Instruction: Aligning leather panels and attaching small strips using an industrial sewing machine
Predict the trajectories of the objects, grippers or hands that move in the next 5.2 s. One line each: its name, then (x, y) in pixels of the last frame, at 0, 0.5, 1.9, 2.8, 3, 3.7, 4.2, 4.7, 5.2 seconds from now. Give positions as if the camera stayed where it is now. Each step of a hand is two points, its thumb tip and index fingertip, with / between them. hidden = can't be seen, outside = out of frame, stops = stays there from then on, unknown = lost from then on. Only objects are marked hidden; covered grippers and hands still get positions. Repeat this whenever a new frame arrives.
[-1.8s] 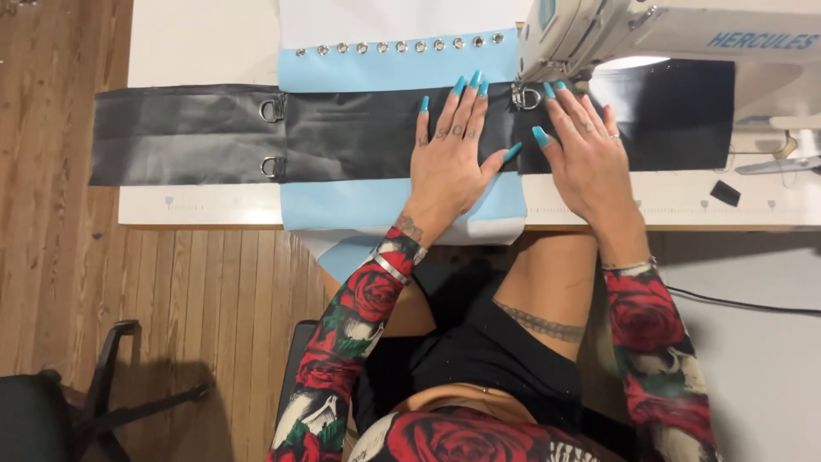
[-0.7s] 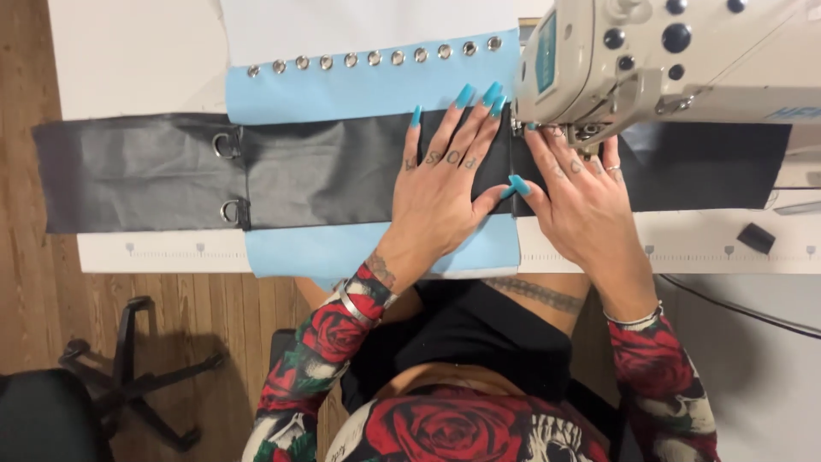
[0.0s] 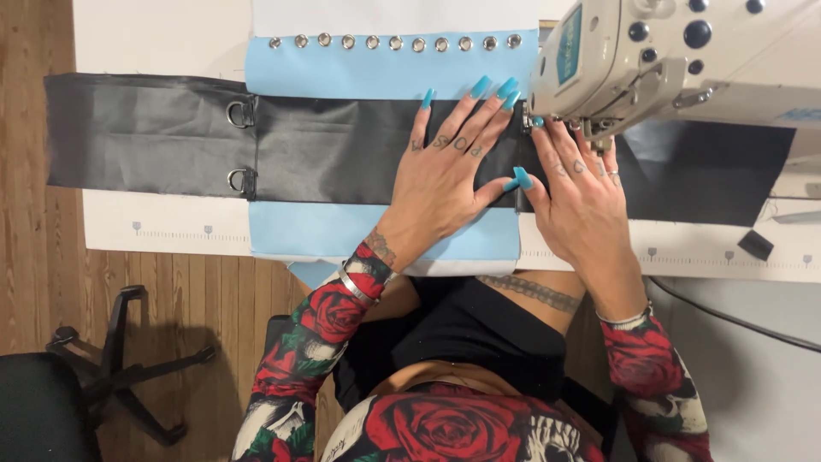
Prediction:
right hand: (525, 176)/(537, 130) (536, 180)/(535, 139) (534, 185)/(533, 143) (541, 183)/(533, 138) (540, 183)/(532, 138) (678, 217)/(691, 185) outside (810, 228)/(811, 214) (810, 215)/(819, 203)

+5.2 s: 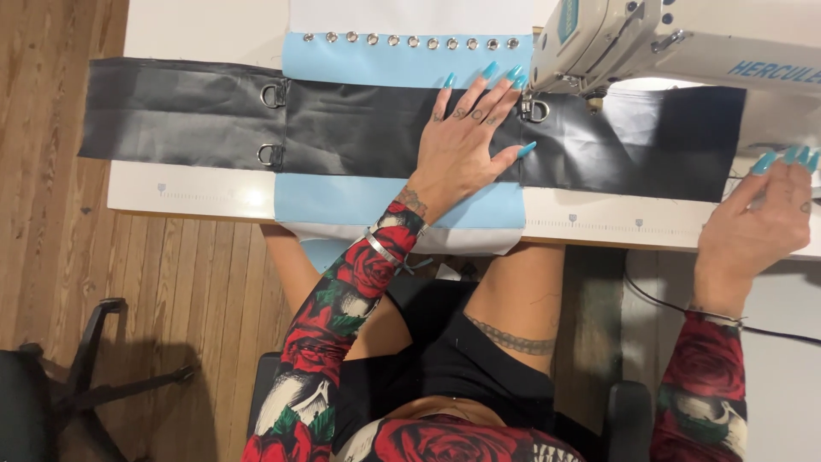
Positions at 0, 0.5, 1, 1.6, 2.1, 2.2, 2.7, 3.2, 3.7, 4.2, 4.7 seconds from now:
black, blue and white leather panel with eyelets and D-rings: (403, 131) (404, 130) (404, 126) (404, 131) (403, 135) (403, 136) (405, 135) (414, 124) (413, 123) (381, 135) (284, 133)
left hand: (523, 148)/(516, 91) (522, 143)/(516, 86) (521, 141)/(516, 84) (520, 152)/(516, 89) (521, 159)/(515, 97) (521, 159)/(515, 97) (525, 157)/(515, 91) (526, 146)/(521, 80) (531, 148)/(530, 72) (490, 182)/(498, 105) (384, 203)/(400, 132)
right hand: (771, 170)/(777, 162) (779, 172)/(800, 156) (776, 174)/(797, 158) (767, 176)/(753, 194) (773, 168)/(788, 161) (770, 172)/(798, 158) (776, 171)/(809, 157) (621, 157)/(628, 130) (553, 153)/(574, 122) (494, 188)/(530, 131) (492, 230)/(500, 195)

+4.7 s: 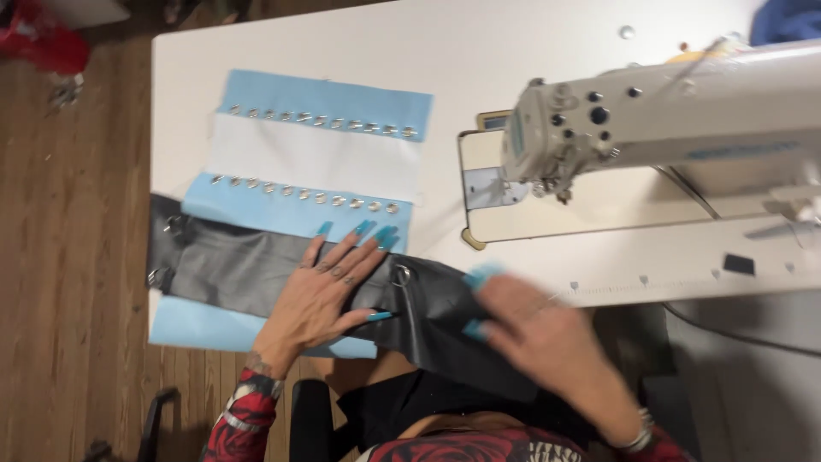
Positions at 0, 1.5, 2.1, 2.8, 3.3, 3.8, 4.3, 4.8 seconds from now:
black, blue and white leather panel with eyelets and D-rings: (282, 275) (280, 288) (288, 271) (254, 242) (264, 188) (278, 142) stops
left hand: (382, 314)/(385, 248) (348, 327)/(354, 288) (360, 308)/(376, 273) (342, 285)/(357, 244) (318, 295)/(356, 274) (337, 276)/(349, 228) (315, 314)/(320, 262) (453, 236)/(477, 219)
right hand: (486, 323)/(487, 289) (407, 263)/(393, 249) (414, 184)/(416, 199) (369, 375)/(373, 351) (466, 395)/(466, 336) (495, 311)/(559, 246) (455, 247)/(481, 221) (424, 294)/(429, 297)

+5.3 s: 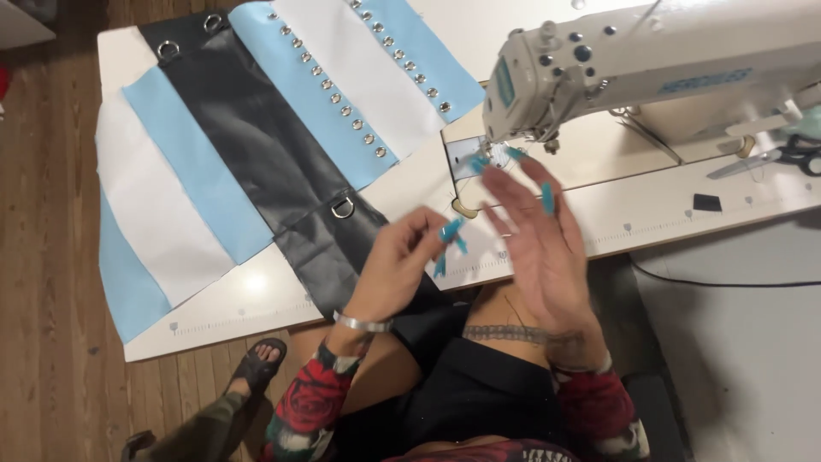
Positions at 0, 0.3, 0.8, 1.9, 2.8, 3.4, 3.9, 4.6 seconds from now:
left hand: (450, 226)/(454, 235) (467, 201)/(500, 188) (529, 130)/(523, 138) (496, 177)/(517, 171) (572, 136)/(555, 133) (580, 104)/(564, 116) (602, 116)/(603, 121) (584, 147)/(589, 151)
right hand: (542, 196)/(523, 167) (525, 200)/(517, 206) (535, 178)/(518, 183) (542, 239)/(543, 223) (634, 210)/(601, 238) (539, 176)/(534, 186) (541, 157)/(532, 172) (554, 207)/(544, 208)

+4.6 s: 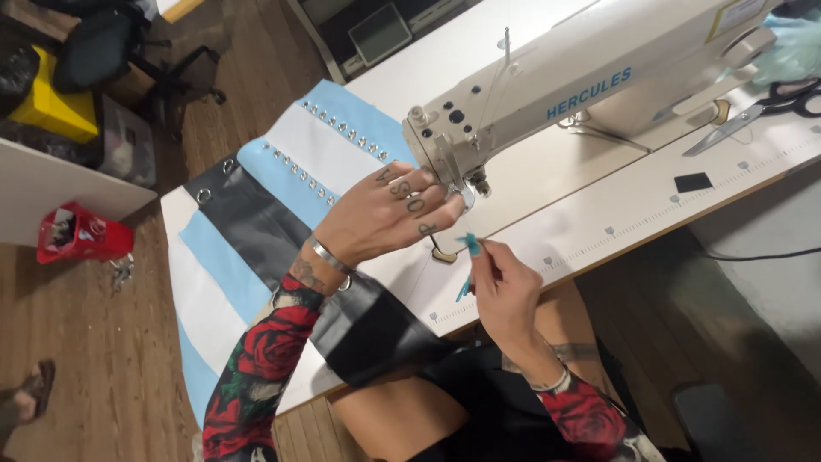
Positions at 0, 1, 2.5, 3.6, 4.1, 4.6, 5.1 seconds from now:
left hand: (447, 204)/(456, 203) (421, 326)/(443, 330) (440, 215)/(438, 215) (451, 268)/(442, 279) (427, 268)/(445, 301) (410, 290)/(449, 274) (502, 280)/(501, 283)
right hand: (478, 247)/(470, 249) (564, 330)/(551, 312) (492, 189)/(489, 178) (479, 256)/(468, 246) (470, 285)/(479, 272) (479, 323)/(472, 309) (661, 207)/(643, 205)

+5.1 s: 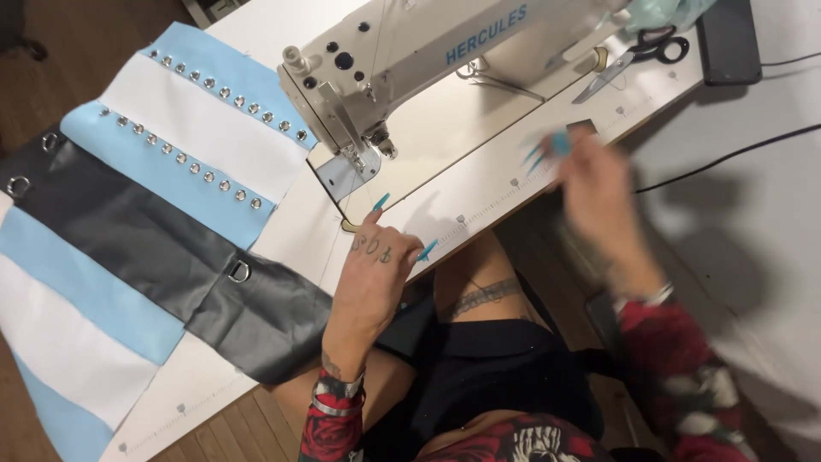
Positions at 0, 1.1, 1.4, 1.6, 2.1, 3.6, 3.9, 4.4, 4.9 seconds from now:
large black-handled scissors: (626, 59) (630, 87) (661, 86) (687, 84) (535, 341) (666, 92) (614, 78) (592, 79) (592, 79)
left hand: (417, 246)/(417, 249) (418, 243)/(419, 253) (424, 219)/(421, 228) (423, 212)/(426, 224) (441, 194)/(437, 206) (385, 235)/(390, 246) (376, 237)/(384, 241) (384, 267)/(397, 265) (288, 282)/(313, 285)
right hand: (562, 152)/(546, 151) (702, 89)/(704, 97) unknown

